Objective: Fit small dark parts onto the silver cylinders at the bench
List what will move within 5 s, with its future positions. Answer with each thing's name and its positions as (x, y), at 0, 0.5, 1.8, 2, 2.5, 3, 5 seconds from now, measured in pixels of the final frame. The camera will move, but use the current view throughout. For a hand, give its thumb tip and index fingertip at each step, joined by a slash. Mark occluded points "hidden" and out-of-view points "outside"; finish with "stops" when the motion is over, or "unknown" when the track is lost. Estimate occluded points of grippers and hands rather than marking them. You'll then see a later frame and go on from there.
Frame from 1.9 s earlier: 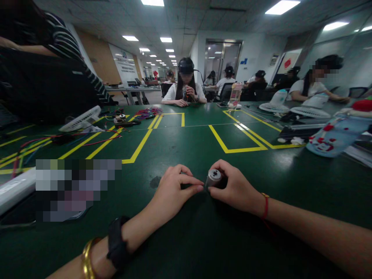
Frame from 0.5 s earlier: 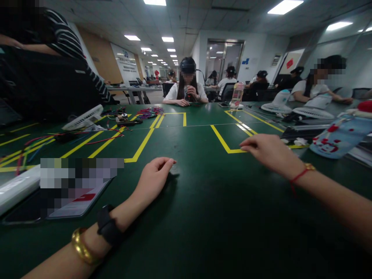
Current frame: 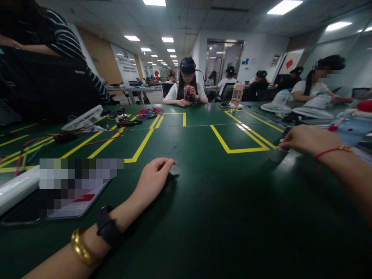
silver cylindrical motor: (279, 153) (279, 153) (206, 183) (212, 183) (234, 157) hidden (280, 154)
small dark gear: hidden hidden hidden (201, 172) (202, 189) (202, 189) hidden
left hand: (173, 161)/(176, 164) (173, 161)/(176, 164) (206, 176)/(209, 176) (200, 173)/(202, 171) (190, 170)/(191, 163) (170, 158)/(172, 160) (170, 159)/(173, 161)

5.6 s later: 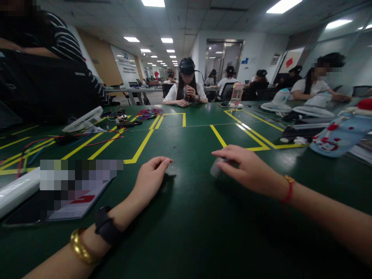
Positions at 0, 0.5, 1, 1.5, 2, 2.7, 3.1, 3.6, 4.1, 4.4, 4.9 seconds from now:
silver cylindrical motor: (217, 167) (204, 182) (210, 183) (228, 161) (256, 158) (282, 155) (282, 155) (282, 155) (283, 155) (246, 154) (205, 183)
small dark gear: hidden (205, 175) (198, 172) (203, 190) (203, 190) hidden hidden hidden hidden hidden (206, 176)
left hand: (170, 159)/(173, 161) (196, 173)/(200, 170) (197, 173)/(199, 173) (191, 172)/(194, 169) (174, 160)/(177, 162) (174, 161)/(177, 163) (174, 161)/(177, 164) (174, 162)/(177, 164) (174, 161)/(177, 164) (174, 161)/(177, 164) (179, 163)/(182, 163)
right hand: (223, 164)/(214, 155) (206, 196)/(201, 174) (210, 193)/(210, 180) (227, 169)/(225, 157) (264, 147)/(272, 138) (262, 138)/(264, 140) (283, 141)/(293, 144) (282, 143)/(295, 145) (280, 150)/(285, 144) (247, 154)/(241, 147) (207, 194)/(202, 164)

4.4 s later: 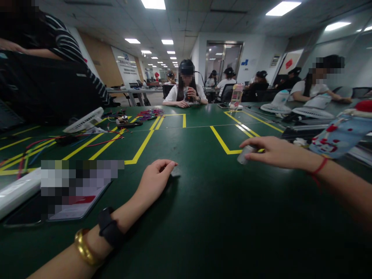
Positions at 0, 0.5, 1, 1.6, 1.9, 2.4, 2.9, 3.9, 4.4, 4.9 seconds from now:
silver cylindrical motor: (246, 155) (206, 184) (205, 184) (211, 182) (226, 162) (256, 158) (281, 154) (281, 154) (280, 156) (207, 185)
small dark gear: hidden (206, 178) (205, 176) (204, 187) (202, 189) (202, 189) hidden hidden hidden hidden
left hand: (175, 163)/(178, 165) (179, 165)/(182, 164) (202, 174)/(206, 177) (201, 187)/(203, 187) (186, 168)/(190, 168) (173, 160)/(176, 163) stops
right hand: (247, 155)/(241, 148) (207, 196)/(202, 165) (206, 196)/(203, 181) (212, 193)/(211, 182) (226, 170)/(225, 159) unknown

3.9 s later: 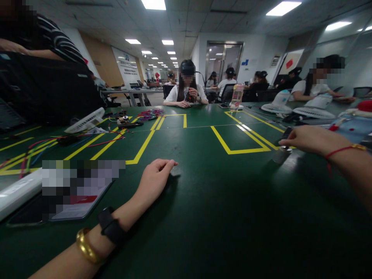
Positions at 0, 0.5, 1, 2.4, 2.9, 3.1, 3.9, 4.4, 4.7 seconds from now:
silver cylindrical motor: (281, 155) (281, 156) (209, 185) (215, 181) (244, 170) (256, 165) (281, 156) stops
left hand: (173, 162)/(177, 164) (174, 161)/(177, 164) (174, 161)/(177, 164) (204, 186)/(206, 184) (169, 158)/(171, 157) (170, 159)/(172, 159) stops
right hand: (279, 143)/(290, 146) (276, 151)/(280, 146) (212, 180)/(201, 173) (214, 188)/(211, 175) (276, 154)/(278, 149) (243, 159)/(243, 149) (283, 145)/(282, 141) (285, 147)/(283, 142) (283, 144)/(283, 141)

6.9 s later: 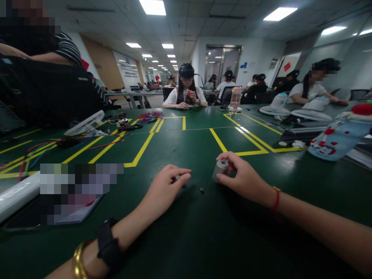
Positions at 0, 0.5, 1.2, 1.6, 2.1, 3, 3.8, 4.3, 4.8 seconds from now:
silver cylindrical motor: (220, 170) (247, 165) (276, 158) (276, 158) (276, 158) (206, 189) (210, 189) (235, 165) (257, 164)
small dark gear: (202, 190) (202, 190) hidden hidden hidden hidden (198, 180) (201, 196) (201, 196)
left hand: (188, 175)/(191, 172) (169, 162)/(171, 163) (170, 163)/(172, 165) (169, 164)/(172, 165) (170, 164)/(172, 165) (170, 164)/(172, 166) (197, 181)/(199, 179) (185, 174)/(189, 172) (174, 165)/(177, 167)

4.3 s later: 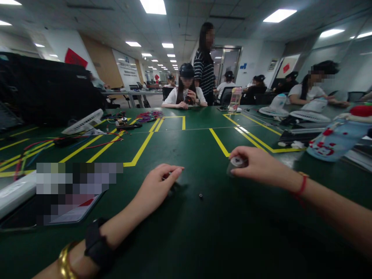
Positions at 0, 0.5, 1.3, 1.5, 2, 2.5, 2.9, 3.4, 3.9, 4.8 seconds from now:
silver cylindrical motor: (235, 166) (257, 164) (285, 162) (285, 162) (285, 162) (285, 162) (271, 158) (202, 191) (204, 191) (270, 164)
small dark gear: (201, 196) (201, 196) hidden hidden hidden hidden hidden (202, 185) (203, 183) (202, 196)
left hand: (185, 174)/(188, 172) (174, 165)/(177, 167) (174, 166)/(176, 167) (174, 166)/(176, 168) (174, 166)/(176, 168) (174, 166)/(177, 168) (174, 166)/(177, 168) (177, 168)/(180, 169) (200, 179)/(203, 179) (171, 164)/(174, 164)
right hand: (230, 175)/(226, 164) (272, 156)/(276, 147) (279, 147)/(277, 147) (289, 153)/(285, 151) unknown

